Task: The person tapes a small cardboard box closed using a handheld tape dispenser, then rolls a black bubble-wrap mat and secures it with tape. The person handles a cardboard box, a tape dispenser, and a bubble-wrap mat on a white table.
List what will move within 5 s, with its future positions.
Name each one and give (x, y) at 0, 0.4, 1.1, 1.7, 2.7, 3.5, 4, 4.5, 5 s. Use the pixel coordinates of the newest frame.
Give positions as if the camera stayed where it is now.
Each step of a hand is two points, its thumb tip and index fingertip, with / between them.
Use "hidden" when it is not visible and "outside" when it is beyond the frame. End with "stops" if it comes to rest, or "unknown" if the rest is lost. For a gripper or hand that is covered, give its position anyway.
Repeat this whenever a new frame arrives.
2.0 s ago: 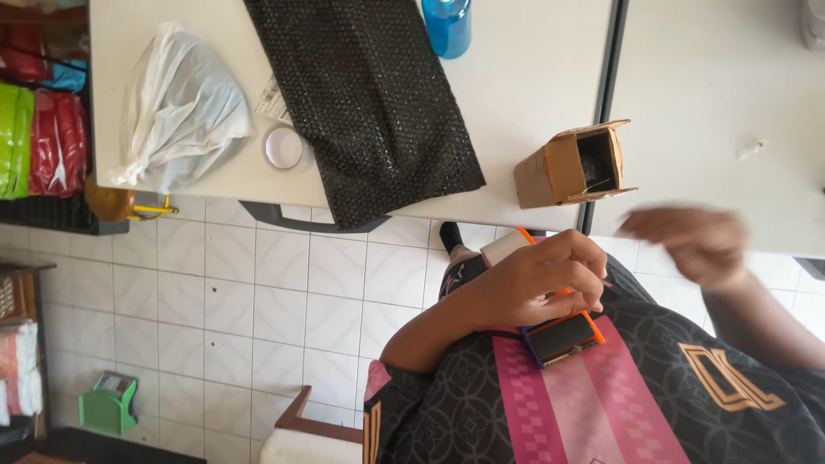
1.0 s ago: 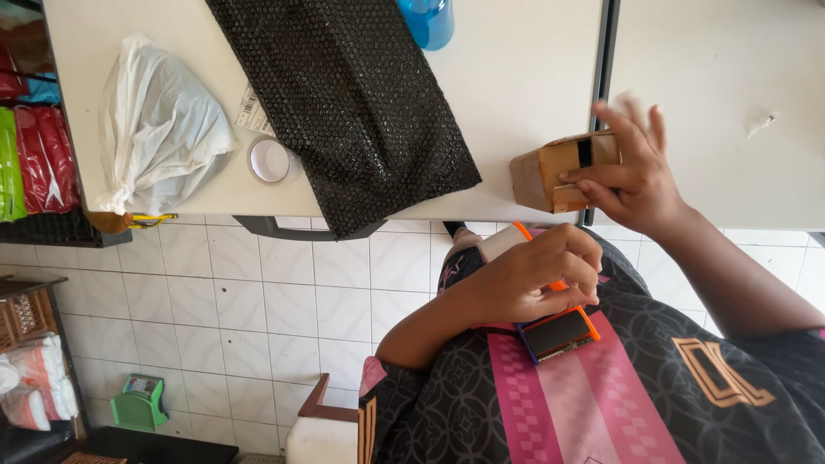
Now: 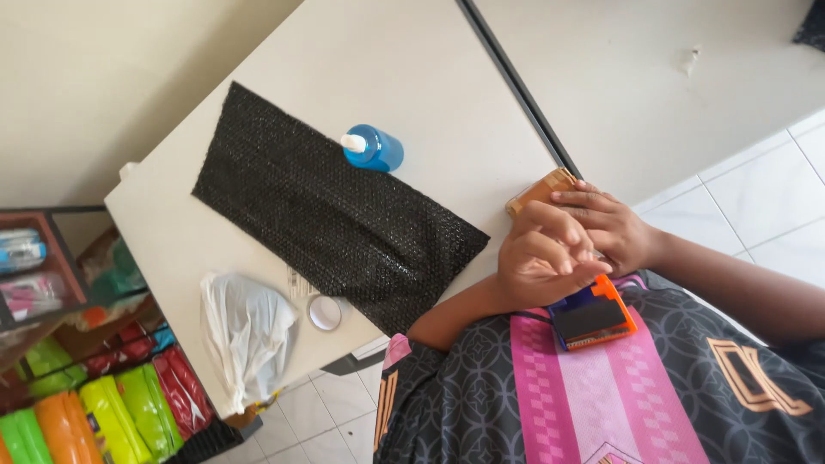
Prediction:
small cardboard box: (539, 195) (558, 181) (537, 182) (537, 229) (531, 190) (488, 146) (467, 143) (468, 131) (466, 118)
orange and blue tape dispenser: (586, 309) (542, 257) (582, 233) (581, 207) (551, 139) (536, 112) (479, 97) (511, 88) (510, 93)
left hand: (605, 271)/(571, 267) (542, 185)/(504, 174) (557, 132)/(547, 117) (563, 190)/(565, 181) (571, 209)/(520, 163) (577, 173)/(523, 130) (529, 138)/(485, 111) (511, 119)/(478, 105) (504, 124)/(463, 96)
right hand: (573, 260)/(555, 230) (574, 267)/(565, 251) (588, 271)/(579, 236) (608, 269)/(594, 261) (623, 171)/(598, 168) (559, 146)/(569, 96) (509, 111)/(500, 55) (538, 118)/(516, 58) (541, 132)/(521, 72)

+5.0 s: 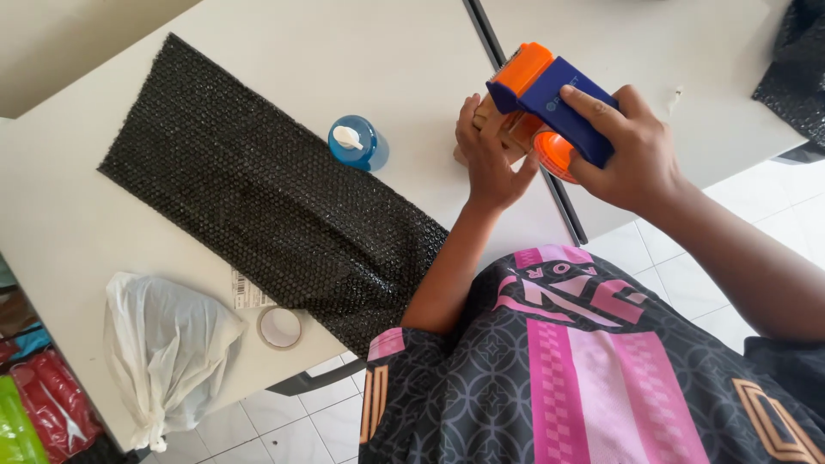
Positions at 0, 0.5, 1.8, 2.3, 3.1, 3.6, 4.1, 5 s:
small cardboard box: (500, 129) (495, 102) (538, 95) (538, 100) (552, 107) (548, 95) (558, 102) (500, 156)
orange and blue tape dispenser: (552, 110) (576, 119) (679, 133) (686, 146) (585, 177) (614, 215) (591, 167) (666, 106)
left hand: (533, 140)/(495, 103) (527, 133)/(494, 108) (542, 134)/(536, 81) (531, 119)/(533, 100) (553, 142)/(542, 104) (573, 111)/(565, 75) (584, 130)/(581, 40) (468, 178)/(410, 120)
right hand: (577, 155)/(571, 90) (598, 172)/(586, 98) (706, 201)/(698, 123) (717, 217)/(697, 143) (581, 220)/(587, 187) (613, 262)/(623, 228) (594, 193)/(582, 160) (640, 150)/(675, 111)

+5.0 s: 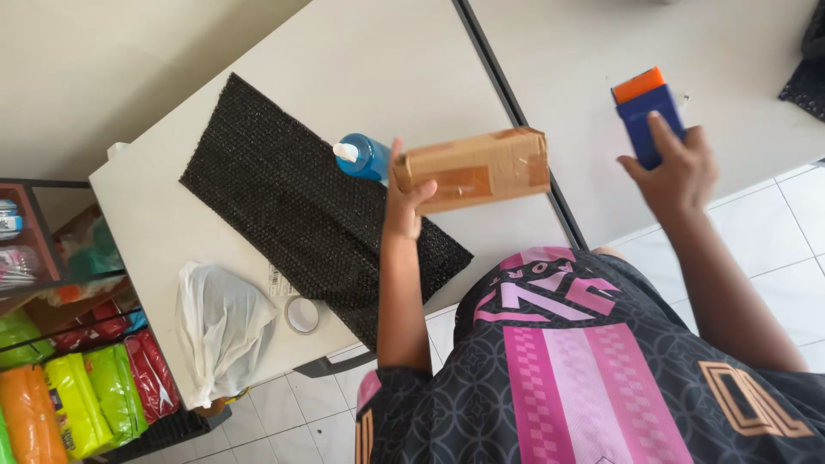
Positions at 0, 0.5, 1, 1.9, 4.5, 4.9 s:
small cardboard box: (474, 170) (518, 196) (579, 209) (567, 18) hidden hidden
orange and blue tape dispenser: (647, 119) (606, 135) (605, 150) stops
black bubble-wrap sheet: (316, 213) (316, 213) (316, 213) (316, 213) (360, 218) (349, 219)
blue pump bottle: (363, 157) (363, 157) (363, 157) (363, 157) (363, 157) (379, 144)
left hand: (440, 191)/(397, 141) (450, 220)/(441, 171) (502, 235)/(477, 182) (523, 256)/(515, 244) (415, 312)/(408, 294) (411, 306)/(410, 299)
right hand: (623, 162)/(655, 123) (589, 193)/(592, 170) (670, 202)/(632, 149) outside (394, 206)/(380, 154) (378, 170)/(385, 120)

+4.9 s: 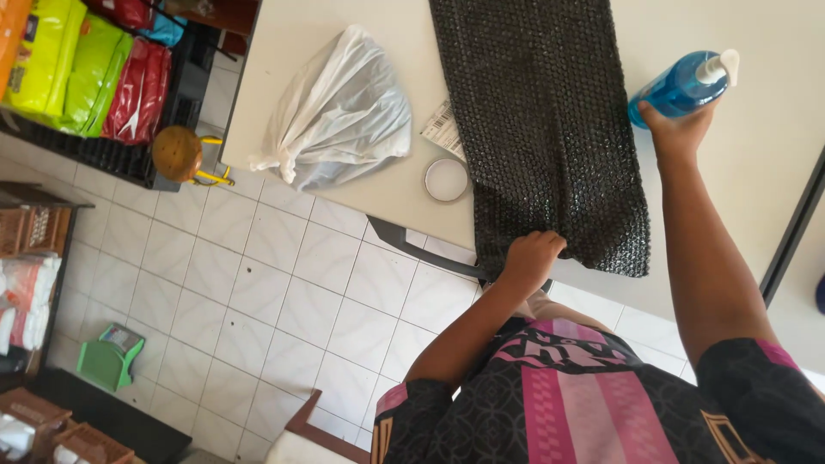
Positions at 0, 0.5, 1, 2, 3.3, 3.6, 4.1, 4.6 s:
black bubble-wrap sheet: (547, 129) (627, 17) outside (680, 115) (690, 90) (697, 85) (678, 87) (676, 84)
blue pump bottle: (681, 89) (822, 176) outside (584, 151) hidden hidden hidden hidden
left hand: (557, 254)/(563, 248) outside outside (471, 182)/(448, 163) (561, 166)/(513, 132) (571, 153)/(526, 113) (547, 131)/(572, 96) (547, 124)/(545, 132)
right hand: (642, 111)/(711, 72) outside/(810, 155) outside/(806, 183) (583, 157)/(574, 138) (573, 184)/(573, 168) (563, 204)/(586, 175) (577, 215)/(582, 198) (625, 197)/(617, 177)

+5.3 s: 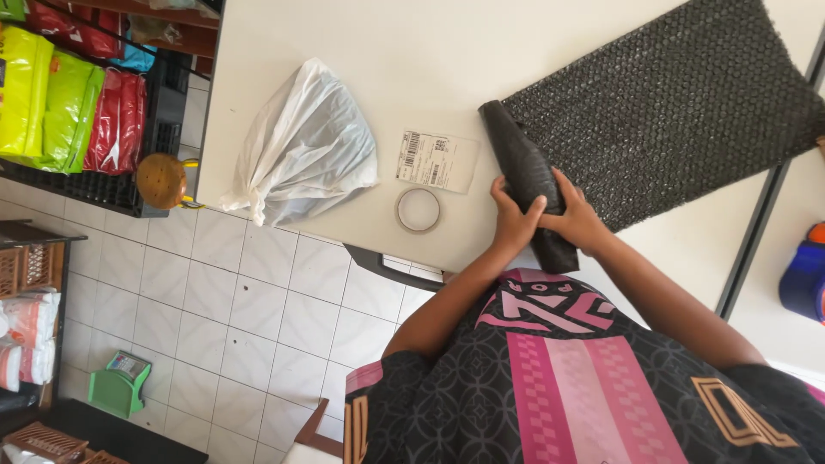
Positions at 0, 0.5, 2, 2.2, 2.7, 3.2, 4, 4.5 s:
black bubble-wrap sheet: (625, 135) (636, 128) (630, 99) (634, 93) (595, 134) (617, 107) (622, 151) (629, 152)
left hand: (541, 199)/(504, 175) (551, 172)/(519, 157) (600, 157)/(542, 131) (596, 138)/(550, 121) (595, 153)/(528, 138) (626, 155)/(612, 135) (624, 168)/(626, 133) (593, 169)/(652, 128)
right hand: (534, 220)/(555, 167) (583, 186)/(585, 155) (634, 139)/(639, 125) (612, 168)/(645, 106) (594, 194)/(608, 151) (654, 141)/(667, 111) (652, 156)/(663, 139) (663, 198)/(676, 129)

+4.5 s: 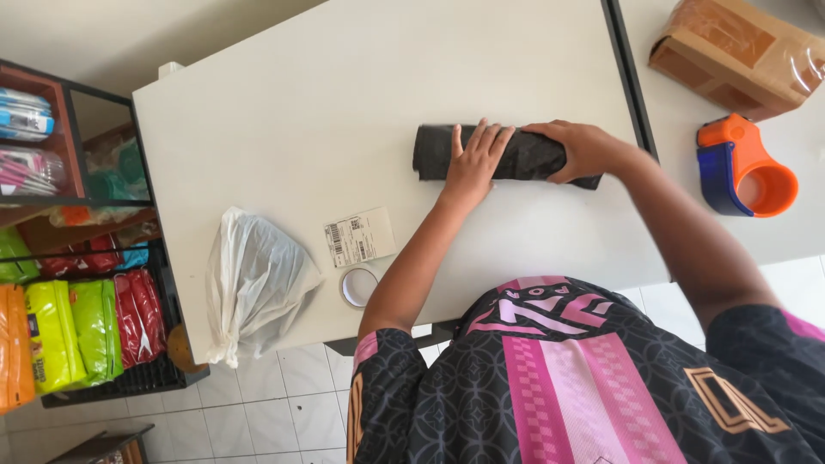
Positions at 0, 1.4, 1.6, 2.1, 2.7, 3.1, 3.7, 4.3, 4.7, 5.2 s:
orange and blue tape dispenser: (744, 168) (746, 170) (758, 183) (637, 197) (565, 168) (540, 165) (540, 167) (553, 188) (548, 184) (567, 177)
black bubble-wrap sheet: (505, 155) (528, 149) (525, 151) (524, 149) (520, 146) (519, 141) (523, 137) (525, 136) (527, 137) (538, 128)
left hand: (491, 179)/(510, 127) (525, 180)/(521, 166) (525, 173)/(518, 148) (525, 169)/(528, 130) (525, 165)/(517, 123) (529, 176)/(512, 111) (505, 178)/(517, 133) (503, 177)/(523, 119) (504, 178)/(526, 113) (512, 170)/(531, 106)
right hand: (553, 178)/(528, 120) (727, 210)/(749, 193) (774, 230)/(810, 200) (666, 239)/(651, 218) (569, 201)/(595, 158) (531, 195)/(553, 156) (534, 202)/(553, 157) (546, 216)/(554, 182) (543, 197)/(554, 168) (558, 169)/(571, 159)

